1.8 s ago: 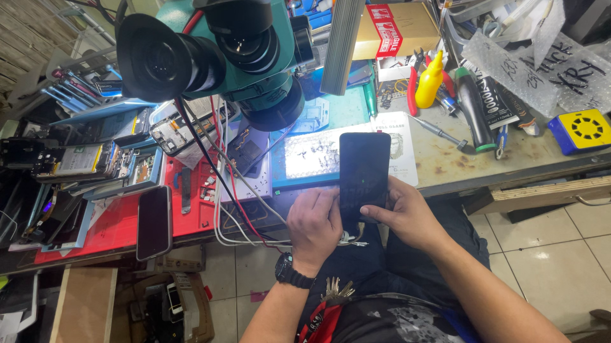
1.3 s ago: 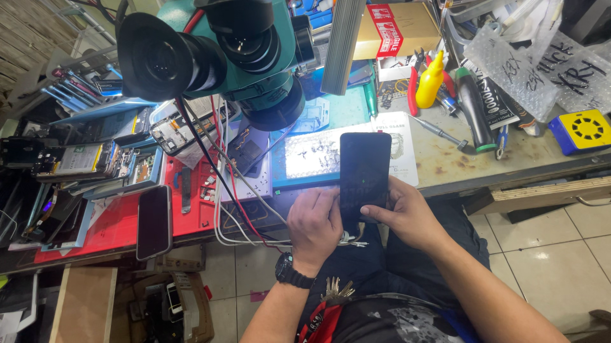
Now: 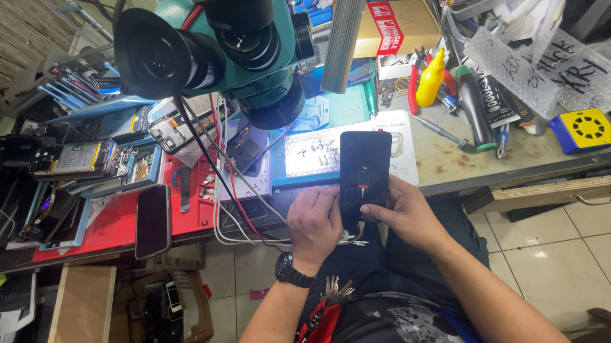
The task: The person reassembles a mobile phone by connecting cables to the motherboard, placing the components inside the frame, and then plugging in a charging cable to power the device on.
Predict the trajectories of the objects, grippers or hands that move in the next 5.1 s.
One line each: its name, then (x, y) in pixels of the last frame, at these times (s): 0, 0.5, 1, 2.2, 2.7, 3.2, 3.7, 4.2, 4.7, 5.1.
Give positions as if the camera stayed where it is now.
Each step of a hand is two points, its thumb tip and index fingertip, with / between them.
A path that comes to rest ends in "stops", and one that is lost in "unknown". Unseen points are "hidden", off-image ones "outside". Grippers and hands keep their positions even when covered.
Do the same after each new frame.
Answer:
black smartphone with open back: (365, 176) (365, 177) (366, 177) (328, 226) (330, 234) (330, 235) (355, 248) stops
left hand: (335, 196)/(337, 190) (335, 197)/(337, 190) (342, 205)/(325, 174) (300, 230)/(338, 210) (301, 229)/(342, 215) (302, 230)/(344, 216) (323, 244)/(371, 243) (328, 247)/(377, 256) stops
right hand: (364, 208)/(362, 180) (365, 209)/(362, 180) (361, 209)/(361, 185) (339, 251)/(342, 232) (340, 247)/(336, 228) (341, 246)/(337, 229) (344, 222)/(339, 176) (349, 229)/(346, 199) (348, 231)/(350, 206) (347, 228)/(347, 203)

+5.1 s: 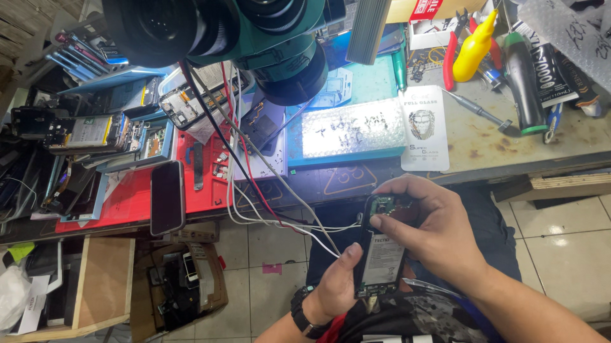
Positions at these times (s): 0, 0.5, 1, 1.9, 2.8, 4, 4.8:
black smartphone with open back: (386, 245) (359, 231) (370, 232) (366, 232) (368, 234) (369, 238) (374, 250)
grey charging cable: (284, 182) (288, 181) (286, 175) (285, 175) (278, 171) stops
left hand: (353, 241)/(404, 252) (337, 239)/(377, 219) (342, 229)/(345, 193) (337, 216)/(341, 188) (333, 216)/(336, 182) (339, 211)/(338, 178) (334, 203)/(337, 192)
right hand: (375, 223)/(377, 194) (377, 253)/(388, 210) (380, 256)/(375, 231) (379, 255)/(376, 209) (381, 250)/(383, 195) (380, 252)/(386, 191) (387, 255)/(377, 201)

